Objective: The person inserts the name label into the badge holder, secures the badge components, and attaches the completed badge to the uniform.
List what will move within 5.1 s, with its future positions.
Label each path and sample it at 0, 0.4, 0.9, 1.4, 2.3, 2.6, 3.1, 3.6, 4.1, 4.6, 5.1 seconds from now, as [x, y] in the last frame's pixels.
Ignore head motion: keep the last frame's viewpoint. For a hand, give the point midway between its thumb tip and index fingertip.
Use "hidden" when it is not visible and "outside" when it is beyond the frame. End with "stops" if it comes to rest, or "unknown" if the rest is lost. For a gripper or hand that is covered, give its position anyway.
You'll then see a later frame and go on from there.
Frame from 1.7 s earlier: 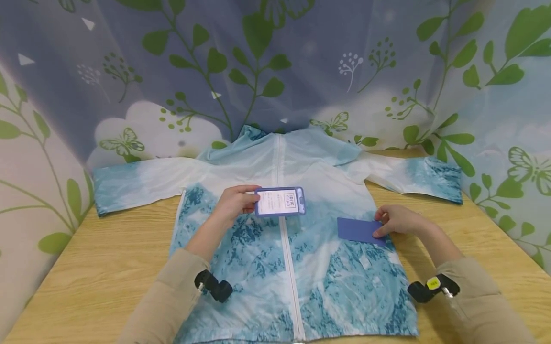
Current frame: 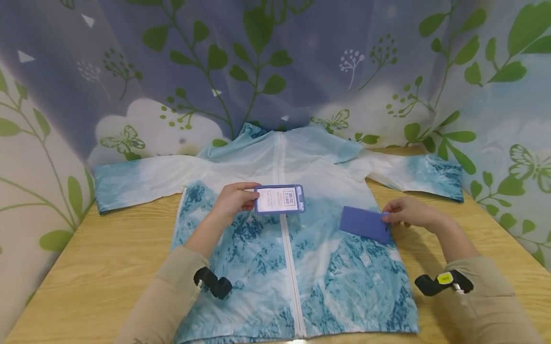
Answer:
purple badge back cover: [365, 225] [366, 212] [359, 204] [348, 199] [329, 198] [326, 199] [325, 199] stops
right hand: [377, 217] [377, 202] [370, 194] [359, 190] [340, 187] [337, 189] [336, 189] stops

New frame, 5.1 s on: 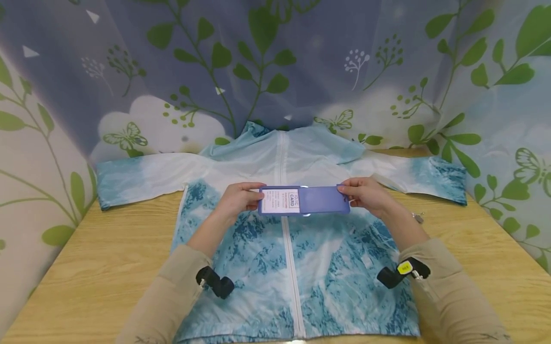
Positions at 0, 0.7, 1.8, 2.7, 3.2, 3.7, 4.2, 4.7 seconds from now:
purple badge back cover: [324, 200] [325, 201] [319, 202] [315, 203] [311, 202] [307, 202] [304, 202] [300, 203]
right hand: [334, 190] [337, 191] [330, 193] [327, 192] [323, 192] [318, 193] [315, 192] [312, 192]

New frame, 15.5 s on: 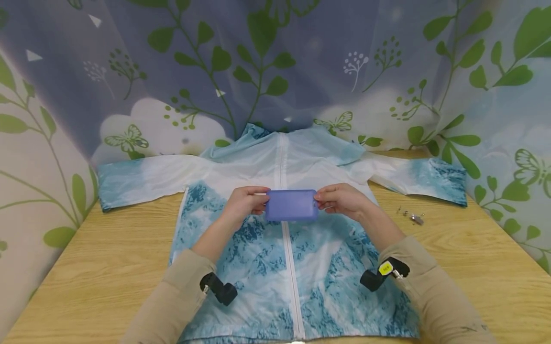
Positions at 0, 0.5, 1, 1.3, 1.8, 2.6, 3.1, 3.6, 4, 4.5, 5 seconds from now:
right hand: [313, 197] [312, 197] [312, 197] [312, 198] [313, 197] [349, 188] [383, 182] [407, 189] [414, 198] [407, 206] [401, 213]

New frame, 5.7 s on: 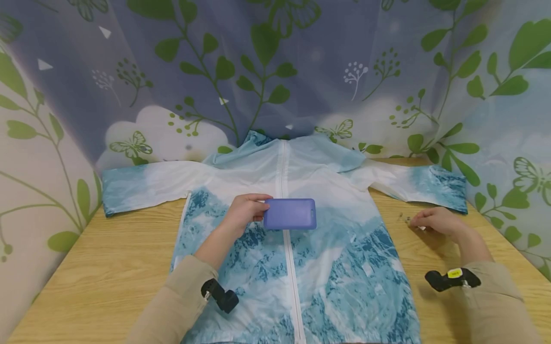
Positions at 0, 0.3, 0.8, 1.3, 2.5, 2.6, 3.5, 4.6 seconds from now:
metal badge clip with clear strap: [412, 223] [410, 221] [401, 210] [388, 203] [358, 203] [354, 203] [332, 213] [325, 214]
right hand: [402, 221] [401, 218] [392, 209] [381, 200] [354, 202] [351, 202] [329, 213] [324, 212]

